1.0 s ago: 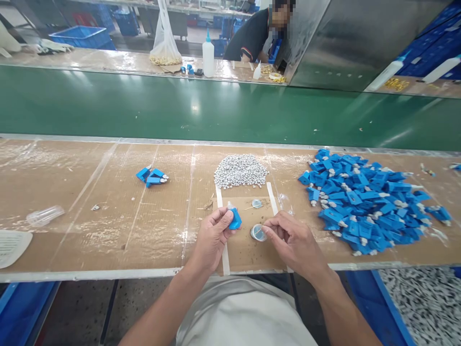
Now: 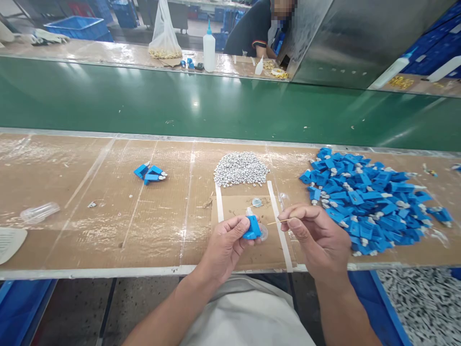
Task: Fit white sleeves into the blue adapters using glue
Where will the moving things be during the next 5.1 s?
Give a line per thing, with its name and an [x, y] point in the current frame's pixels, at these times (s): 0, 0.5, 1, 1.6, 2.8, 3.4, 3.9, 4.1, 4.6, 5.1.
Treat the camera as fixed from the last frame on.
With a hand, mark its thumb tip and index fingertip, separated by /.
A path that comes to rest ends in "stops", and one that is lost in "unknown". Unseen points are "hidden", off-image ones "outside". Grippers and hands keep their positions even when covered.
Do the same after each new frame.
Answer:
blue adapter with white tip: [251, 228] [254, 229] [253, 228] [245, 224] [222, 220] [229, 233] [235, 221] [234, 222] [245, 226] [248, 225]
thin wooden glue stick: [275, 222] [270, 220] [268, 219] [272, 218] [249, 207] stops
small white sleeve: hidden hidden hidden hidden [259, 178] [284, 214] [263, 220] [262, 219] [259, 222] [258, 220]
left hand: [251, 217]/[259, 224] [255, 219]/[264, 228] [256, 219]/[265, 229] [247, 217]/[254, 224] [229, 216]/[240, 221] [233, 219]/[247, 221] [233, 214]/[241, 213] [232, 214]/[240, 213] [241, 219]/[251, 218] [242, 222]/[253, 218]
right hand: [291, 219]/[289, 221] [284, 220]/[282, 220] [278, 219]/[277, 219] [284, 216]/[283, 217] [259, 177]/[258, 181] [279, 216]/[279, 211] [266, 225]/[249, 213] [265, 225]/[253, 213] [260, 225]/[259, 222] [258, 224]/[255, 224]

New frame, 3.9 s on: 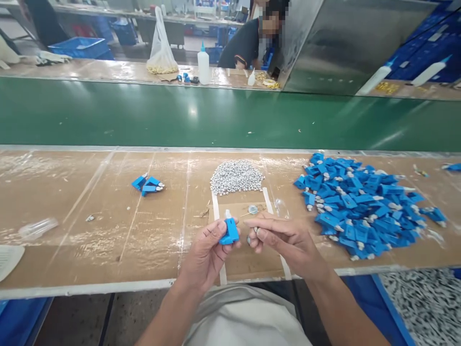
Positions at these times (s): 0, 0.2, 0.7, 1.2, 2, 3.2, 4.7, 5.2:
blue adapter with white tip: [229, 232] [228, 232] [239, 237] [241, 237] [243, 236] [247, 236] hidden [133, 189]
left hand: [228, 224]/[236, 223] [227, 224]/[236, 222] [235, 229]/[246, 227] [238, 232]/[248, 228] [240, 227]/[251, 225] [249, 228]/[261, 229] unknown
right hand: [260, 234]/[243, 223] [259, 234]/[247, 223] [254, 234]/[253, 232] [253, 233]/[250, 233] [255, 228]/[253, 231] [254, 230]/[251, 221] [269, 237]/[258, 225] [304, 182]/[288, 178]

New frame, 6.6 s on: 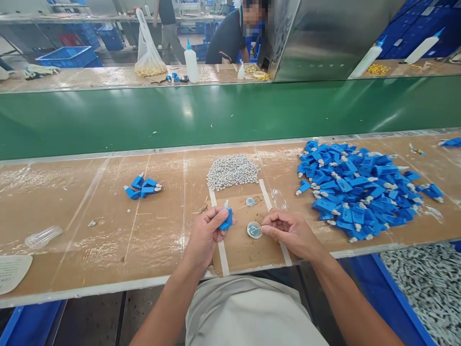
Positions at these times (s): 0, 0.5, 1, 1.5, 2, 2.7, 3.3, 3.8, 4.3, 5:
blue adapter with white tip: [225, 218] [226, 219] [228, 218] [246, 226] [244, 226] [241, 225] [233, 226] [228, 226] [224, 223] [240, 230]
thin wooden glue stick: [259, 228] [255, 227] [257, 229] [265, 212] [255, 214] [250, 215] [240, 206] stops
small white sleeve: hidden hidden hidden hidden hidden hidden hidden hidden [253, 178] [248, 221]
left hand: [229, 208]/[230, 219] [229, 208]/[231, 219] [230, 209]/[234, 217] [246, 216]/[253, 226] [244, 216]/[249, 229] [242, 217]/[246, 228] [232, 218]/[238, 224] [229, 217]/[234, 223] [225, 215]/[227, 215] [237, 221]/[248, 226]
right hand: [261, 228]/[263, 229] [257, 226]/[258, 231] [262, 228]/[261, 236] [279, 209]/[276, 211] [266, 213]/[262, 214] [262, 218]/[258, 218] [267, 209]/[264, 208] [258, 183]/[256, 187] [254, 178]/[254, 184] [249, 218]/[250, 226]

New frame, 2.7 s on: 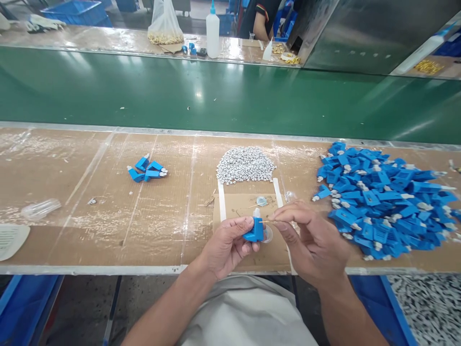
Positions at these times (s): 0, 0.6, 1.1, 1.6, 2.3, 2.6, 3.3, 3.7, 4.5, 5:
blue adapter with white tip: [255, 229] [243, 227] [238, 226] [233, 221] [255, 235] [254, 234] [258, 241] stops
thin wooden glue stick: [269, 221] [252, 205] [252, 205] [252, 205] [252, 205] hidden hidden hidden hidden hidden
small white sleeve: hidden hidden hidden [271, 176] [264, 225] [261, 224] [269, 234] [270, 237] [270, 239] [266, 236]
left hand: [256, 219]/[258, 231] [243, 217]/[248, 224] [239, 216]/[243, 223] [236, 213]/[236, 212] [254, 225]/[262, 231] [254, 224]/[262, 227] [261, 232]/[268, 240] [261, 233]/[265, 243] [260, 233]/[263, 244] [256, 230]/[261, 242]
right hand: [280, 225]/[278, 225] [281, 212]/[278, 210] [272, 181]/[268, 185] [272, 175]/[270, 182] [267, 224]/[264, 231] [264, 225]/[262, 233] [271, 235]/[260, 219] [273, 239]/[263, 222] [271, 240]/[263, 224] [268, 236]/[264, 224]

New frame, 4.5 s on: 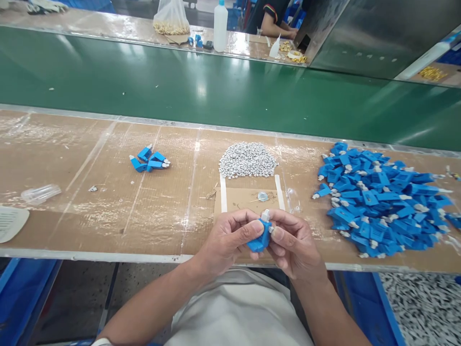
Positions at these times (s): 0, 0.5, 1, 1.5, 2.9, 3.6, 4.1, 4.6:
blue adapter with white tip: [261, 235] [258, 234] [255, 229] [248, 231] [259, 240] [244, 242] [177, 192] [125, 154]
small white sleeve: [271, 230] [268, 227] [262, 221] [256, 225] hidden [245, 231] hidden hidden
left hand: [262, 223]/[264, 235] [259, 220]/[262, 232] [259, 223]/[262, 228] [254, 225]/[256, 230] [267, 232]/[265, 245] [249, 237]/[258, 245] unknown
right hand: [272, 230]/[264, 215] [270, 226]/[266, 215] [267, 224]/[265, 229] [259, 227]/[258, 231] [267, 232]/[257, 225] [265, 243]/[246, 219] [305, 234]/[286, 223] [334, 172]/[316, 168]

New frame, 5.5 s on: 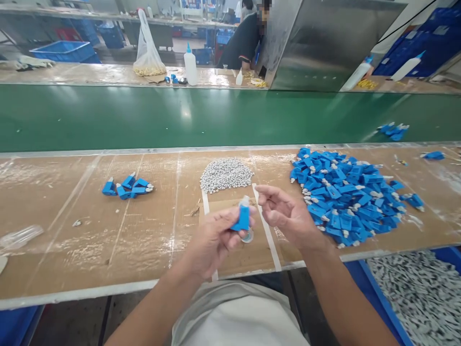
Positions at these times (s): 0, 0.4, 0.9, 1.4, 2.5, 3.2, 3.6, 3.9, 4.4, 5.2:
blue adapter with white tip: [241, 217] [206, 227] [210, 226] [211, 228] [244, 240] [242, 239] [219, 234] stops
thin wooden glue stick: [243, 219] [250, 233] [246, 234] [247, 235] [255, 228] [253, 229] [253, 236] [237, 214] stops
left hand: [244, 209]/[251, 217] [207, 221]/[210, 223] [211, 220]/[214, 222] [212, 220]/[215, 223] [239, 225]/[245, 240] [239, 226]/[245, 239] [215, 223]/[223, 230] [215, 226]/[222, 233] [215, 224]/[222, 238] [213, 224]/[221, 237]
right hand: [268, 213]/[257, 192] [251, 228]/[254, 232] [247, 230]/[245, 225] [248, 231]/[244, 236] [263, 225]/[260, 223] [255, 227]/[252, 225] [254, 230]/[253, 231] [241, 195]/[238, 198] [232, 189]/[230, 194] [230, 189]/[233, 195]

